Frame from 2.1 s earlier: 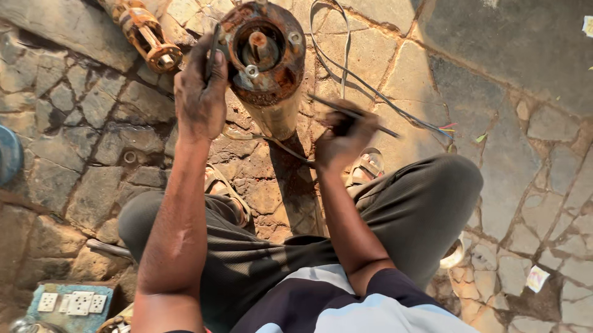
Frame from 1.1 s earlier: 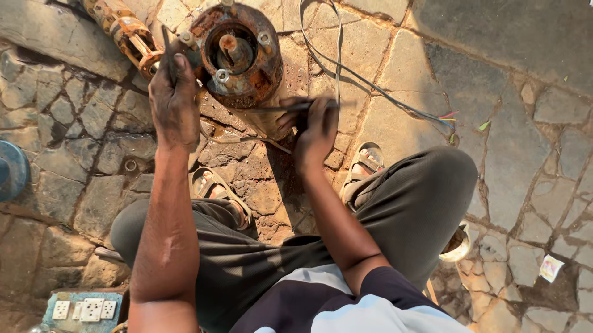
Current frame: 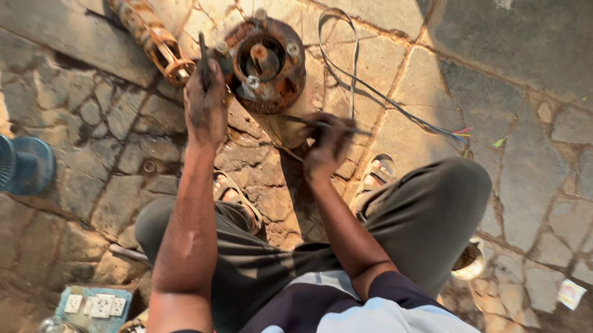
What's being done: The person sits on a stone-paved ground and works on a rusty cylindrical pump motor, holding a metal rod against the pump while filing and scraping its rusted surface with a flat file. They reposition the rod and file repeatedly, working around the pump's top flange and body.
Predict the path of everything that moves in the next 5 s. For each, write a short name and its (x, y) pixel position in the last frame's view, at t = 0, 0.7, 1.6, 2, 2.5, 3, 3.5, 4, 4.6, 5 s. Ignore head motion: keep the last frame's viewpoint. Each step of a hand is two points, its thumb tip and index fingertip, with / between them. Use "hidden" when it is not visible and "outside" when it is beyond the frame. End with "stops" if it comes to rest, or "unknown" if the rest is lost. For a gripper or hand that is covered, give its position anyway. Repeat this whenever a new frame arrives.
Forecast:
flat metal file: (324, 125) (330, 133) (331, 132) (345, 59) (344, 59) (351, 69) (374, 19) (360, 26) (334, 23) (358, 30)
thin metal rod: (204, 61) (212, 60) (220, 56) (231, 52) (237, 54) (237, 60) (232, 61) (231, 69) stops
rusty cylindrical pump motor: (267, 76) (270, 77) (273, 76) (277, 77) (279, 77) (279, 75) stops
left hand: (209, 66)/(218, 53) (216, 60)/(228, 76) (221, 57)/(237, 60) (226, 56)/(242, 48) (231, 58)/(235, 45) (237, 62)/(235, 47) (230, 60)/(234, 44) (229, 67)/(230, 48) (233, 67)/(231, 51) (231, 62)/(231, 42)
right hand: (345, 118)/(335, 113) (338, 137)/(334, 126) (332, 134)/(330, 126) (342, 59)/(347, 48) (355, 54)/(353, 51) (353, 75)/(351, 66) (399, 15)/(386, 7) (374, 27)/(367, 23) (345, 11)/(344, 15) (354, 23)/(348, 23)

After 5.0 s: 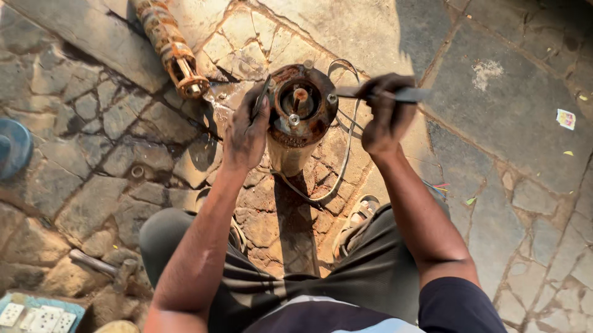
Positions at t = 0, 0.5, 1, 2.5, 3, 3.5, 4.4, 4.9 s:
flat metal file: (382, 94) (393, 95) (374, 125) (462, 93) (448, 141) (257, 211) (298, 154) (294, 157)
thin metal rod: (259, 100) (261, 97) (261, 97) (240, 135) (263, 143) (270, 150) (297, 147) (286, 150)
left hand: (266, 97)/(265, 79) (265, 97)/(261, 80) (262, 99)/(265, 85) (275, 125)/(270, 126) (283, 138)/(286, 138) (300, 166)/(290, 144) (305, 130)/(305, 124) (300, 135)/(304, 133)
right hand: (380, 89)/(374, 87) (413, 88)/(408, 85) (390, 125)/(385, 121) (465, 102)/(463, 98) (428, 170)/(460, 146) (298, 235)/(260, 214) (355, 178)/(316, 148) (328, 187)/(328, 169)

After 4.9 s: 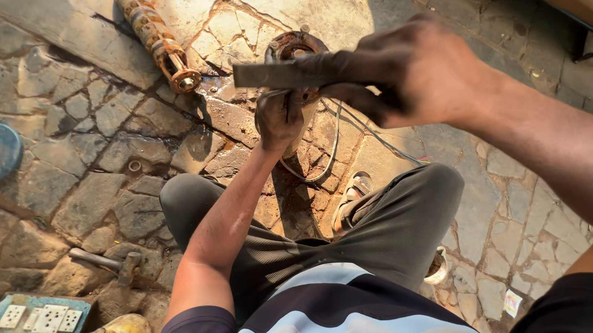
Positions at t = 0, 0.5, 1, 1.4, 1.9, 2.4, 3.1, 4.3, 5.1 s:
flat metal file: (306, 75) (277, 102) (303, 104) (297, 99) (277, 119) (304, 96) (277, 105) (299, 108) (329, 104)
left hand: (300, 88)/(302, 88) (310, 103)/(307, 89) (324, 115)/(319, 93) (300, 102)/(305, 91) (306, 105)/(308, 91) (305, 96)/(304, 91) (312, 108)/(300, 94) (324, 120)/(316, 92) (304, 105)/(311, 96)
right hand: (336, 98)/(334, 84) (337, 124)/(295, 102) (336, 119)/(310, 108) (327, 119)/(310, 95) (303, 135)/(282, 114) (336, 116)/(307, 86) (329, 125)/(290, 100) (333, 128)/(292, 97) (348, 125)/(337, 107)

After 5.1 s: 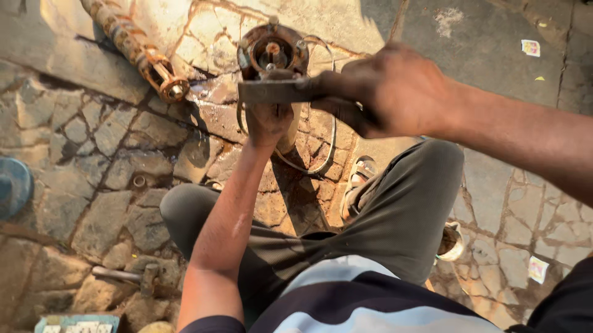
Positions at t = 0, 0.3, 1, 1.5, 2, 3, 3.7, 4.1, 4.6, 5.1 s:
flat metal file: (301, 90) (317, 74) (386, 52) (385, 57) (396, 59) (387, 54) (394, 53) (391, 49) (390, 53) (378, 77)
thin metal rod: hidden (283, 97) (278, 107) (339, 129) (338, 139) (326, 152) (354, 176) (340, 159) (210, 61) (207, 65)
left hand: (286, 94)/(291, 83) (292, 80)/(292, 77) (281, 92)/(289, 103) (358, 126)/(352, 132) (352, 133)/(348, 139) (333, 153)/(331, 155) (357, 152)/(352, 151) (332, 169)/(335, 157) (240, 47)/(228, 48) (204, 36)/(215, 55)
right hand: (326, 109)/(310, 92) (329, 91)/(322, 78) (398, 60)/(382, 63) (398, 64)/(383, 67) (410, 67)/(395, 71) (401, 60)/(387, 64) (406, 57)/(392, 61) (402, 53)/(389, 57) (394, 51)/(387, 42) (388, 66)/(383, 69)

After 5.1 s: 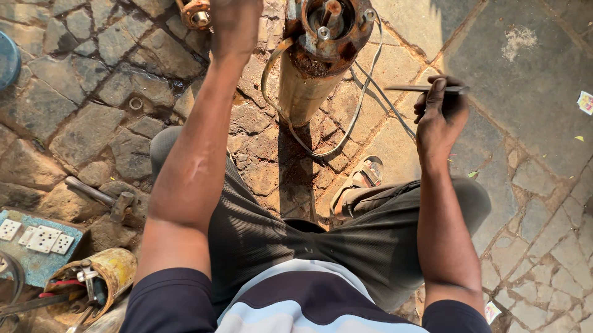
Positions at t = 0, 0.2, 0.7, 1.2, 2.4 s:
flat metal file: (423, 89) (421, 94) (423, 68) (387, 4) outside
thin metal rod: (244, 10) (242, 12) outside outside (294, 34)
rusty cylindrical pump motor: (322, 46) (322, 46) (322, 46) (321, 40) (322, 22)
left hand: outside outside outside outside (309, 21)/(313, 5)
right hand: (440, 81)/(432, 82) (430, 85)/(424, 86) (411, 61)/(418, 62) (319, 43)/(369, 29) (346, 21)/outside

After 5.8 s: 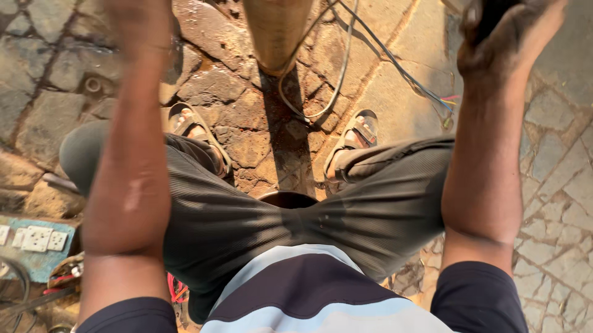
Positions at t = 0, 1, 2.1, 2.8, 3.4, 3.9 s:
rusty cylindrical pump motor: (278, 23) (278, 23) outside outside outside outside
right hand: outside outside/(391, 19) outside outside outside (452, 22)/(435, 36)

